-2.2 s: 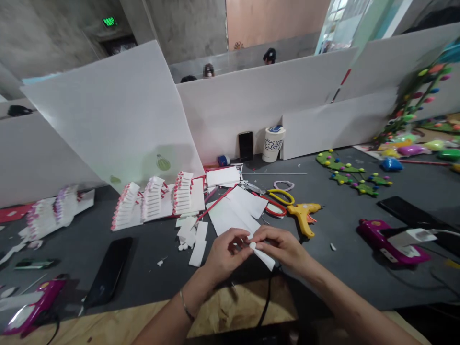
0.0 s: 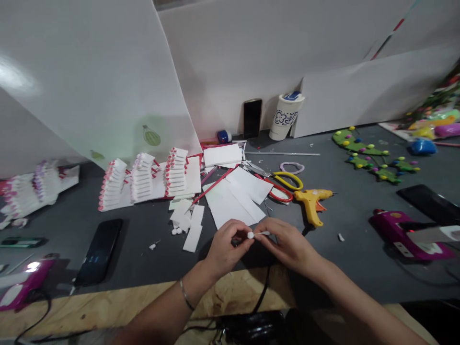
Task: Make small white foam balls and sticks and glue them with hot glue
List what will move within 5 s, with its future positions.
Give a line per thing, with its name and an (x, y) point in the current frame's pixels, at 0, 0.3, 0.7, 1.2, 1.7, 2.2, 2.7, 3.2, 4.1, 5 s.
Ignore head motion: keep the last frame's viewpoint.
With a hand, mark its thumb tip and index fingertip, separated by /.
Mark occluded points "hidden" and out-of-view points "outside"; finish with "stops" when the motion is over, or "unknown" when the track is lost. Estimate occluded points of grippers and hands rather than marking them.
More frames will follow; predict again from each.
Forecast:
left hand: (252, 241)/(250, 237) (255, 238)/(246, 232) (252, 236)/(246, 232) (254, 240)/(248, 235) (252, 239)/(251, 235) (246, 231)/(253, 233) (252, 238)/(250, 236) (250, 240)/(254, 239) (249, 236)/(255, 229) (250, 238)/(250, 232)

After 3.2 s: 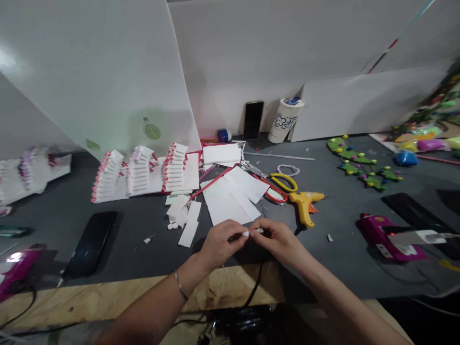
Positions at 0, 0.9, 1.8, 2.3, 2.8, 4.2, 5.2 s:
small rolled white foam strip: (247, 233) (246, 229) (245, 229) (244, 230) (238, 222) (231, 216) (223, 210)
scissors with red and yellow handles: (269, 182) (269, 182) (269, 182) (269, 182) (269, 182) (281, 188) (262, 236)
left hand: (246, 237)/(249, 236) (245, 233)/(251, 226) (246, 234)/(246, 229) (247, 236)/(245, 231) (241, 230)/(238, 225) (233, 220)/(227, 215) (226, 213)/(224, 211)
right hand: (251, 232)/(251, 238) (249, 229)/(247, 233) (248, 229)/(244, 231) (249, 231)/(247, 229) (268, 207)/(265, 203) (270, 207)/(274, 189) (258, 244)/(257, 226)

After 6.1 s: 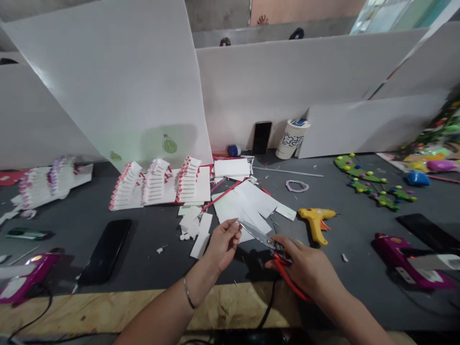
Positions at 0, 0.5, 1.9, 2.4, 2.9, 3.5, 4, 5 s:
small rolled white foam strip: (238, 222) (240, 224) (253, 242) (255, 247) (256, 244) (264, 259) (251, 234) (245, 225)
scissors with red and yellow handles: (275, 250) (275, 253) (276, 230) (280, 228) (280, 228) (275, 228) (269, 216) (269, 216)
yellow hot glue gun: (315, 218) (315, 218) (315, 218) (315, 218) (315, 218) (315, 218) (315, 215) (330, 217)
left hand: (241, 225)/(239, 225) (243, 226)/(240, 226) (260, 247)/(255, 243) (263, 253)/(257, 249) (262, 251)/(260, 247) (271, 266)/(268, 260) (254, 238)/(253, 239) (246, 229)/(246, 227)
right hand: (266, 259)/(272, 242) (266, 264)/(271, 246) (283, 239)/(279, 228) (273, 252)/(257, 248) (273, 254)/(258, 247) (287, 241)/(288, 240) (296, 221)/(301, 219) (335, 226)/(317, 217)

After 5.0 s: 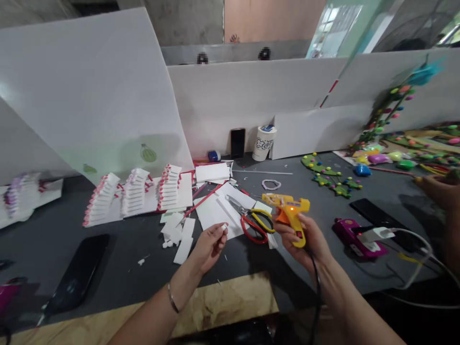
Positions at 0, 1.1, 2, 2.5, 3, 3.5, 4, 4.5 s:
yellow hot glue gun: (289, 209) (257, 248) (257, 248) (256, 250) (256, 251) (282, 239) (258, 246) (256, 245)
right hand: (295, 216)/(283, 210) (250, 260)/(256, 268) (247, 261)/(257, 268) (246, 261)/(261, 269) (247, 261)/(259, 270) (282, 253)/(271, 263) (249, 257)/(252, 266) (248, 257)/(252, 263)

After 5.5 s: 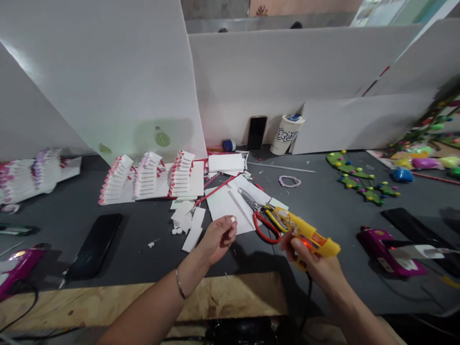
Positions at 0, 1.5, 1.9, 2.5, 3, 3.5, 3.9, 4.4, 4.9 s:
small rolled white foam strip: (233, 219) (238, 225) stops
yellow hot glue gun: (305, 235) (298, 229) (296, 242) (286, 249) (284, 249) (283, 250) (282, 251) (287, 249) (309, 250)
left hand: (235, 219)/(234, 225) (239, 226)/(240, 228) (243, 229)/(244, 224) (247, 232)/(248, 224) (246, 232)/(248, 224) (247, 232)/(248, 224) (247, 232)/(247, 226) (246, 232)/(247, 227) (244, 229)/(243, 228)
right hand: (290, 238)/(285, 247) (281, 236)/(280, 244) (281, 251)/(277, 259) (274, 264)/(273, 271) (272, 261)/(274, 272) (270, 261)/(285, 275) (268, 261)/(286, 274) (274, 261)/(292, 280) (299, 261)/(297, 277)

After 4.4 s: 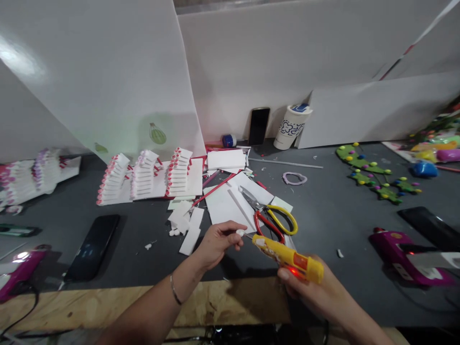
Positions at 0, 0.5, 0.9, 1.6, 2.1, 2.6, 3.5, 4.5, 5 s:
small rolled white foam strip: (240, 232) (237, 231) (238, 230) (242, 239) (245, 242) (244, 243) (255, 246) (253, 244) (249, 242)
yellow hot glue gun: (288, 258) (314, 261) (317, 259) (327, 239) (300, 219) (296, 220) (299, 224) stops
left hand: (244, 237)/(246, 231) (241, 235)/(242, 232) (242, 235)/(243, 229) (252, 247)/(243, 241) (252, 249)/(248, 245) (251, 249)/(244, 246) (247, 257)/(257, 242) (253, 252)/(256, 233) (252, 249)/(252, 242)
right hand: (274, 271)/(294, 290) (302, 273)/(299, 288) (302, 270)/(302, 289) (303, 242)/(301, 248) (287, 227)/(297, 214) (290, 228)/(302, 209) (254, 252)/(251, 251) (255, 249)/(253, 252) (257, 252)/(254, 257)

